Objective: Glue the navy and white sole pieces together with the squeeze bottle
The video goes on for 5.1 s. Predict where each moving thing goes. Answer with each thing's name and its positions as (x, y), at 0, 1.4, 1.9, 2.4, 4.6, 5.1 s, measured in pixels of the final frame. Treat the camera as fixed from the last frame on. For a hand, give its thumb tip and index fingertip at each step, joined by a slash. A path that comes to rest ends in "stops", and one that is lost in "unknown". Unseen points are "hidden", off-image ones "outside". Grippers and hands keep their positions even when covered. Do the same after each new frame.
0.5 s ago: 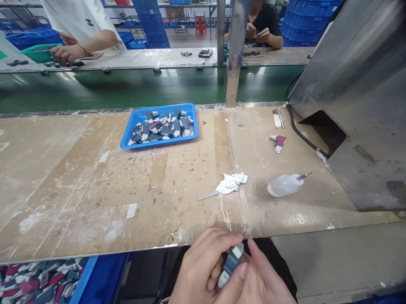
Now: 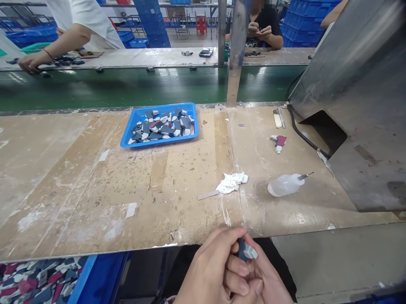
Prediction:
navy and white sole piece: (246, 251) (264, 289) (246, 250) (224, 219) (232, 211) (232, 211)
clear squeeze bottle with needle tip: (285, 185) (285, 185) (285, 185) (285, 185) (292, 215) (300, 228)
left hand: (250, 280)/(247, 231) outside/(259, 253) (247, 278)/(244, 253) (222, 221)/(228, 218) (222, 223)/(234, 222) (222, 227)/(235, 222)

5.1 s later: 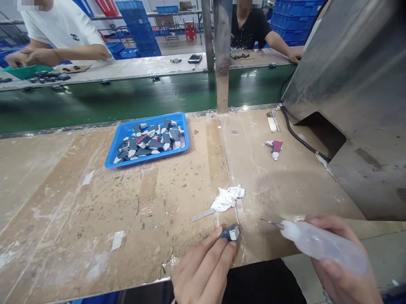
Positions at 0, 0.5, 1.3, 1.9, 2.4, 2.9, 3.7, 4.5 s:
navy and white sole piece: (230, 233) (231, 234) (231, 233) (230, 233) (234, 237) (239, 236) (238, 227) (242, 231)
clear squeeze bottle with needle tip: (307, 250) (319, 267) (298, 261) (319, 265) (317, 256) (309, 258) (308, 251) (306, 234)
left hand: (221, 253)/(235, 248) (224, 252)/(234, 247) (223, 256)/(235, 246) (223, 256)/(236, 248) (223, 249)/(234, 248) (236, 247)/(240, 241) (232, 233)/(237, 236) (244, 239)/(243, 234)

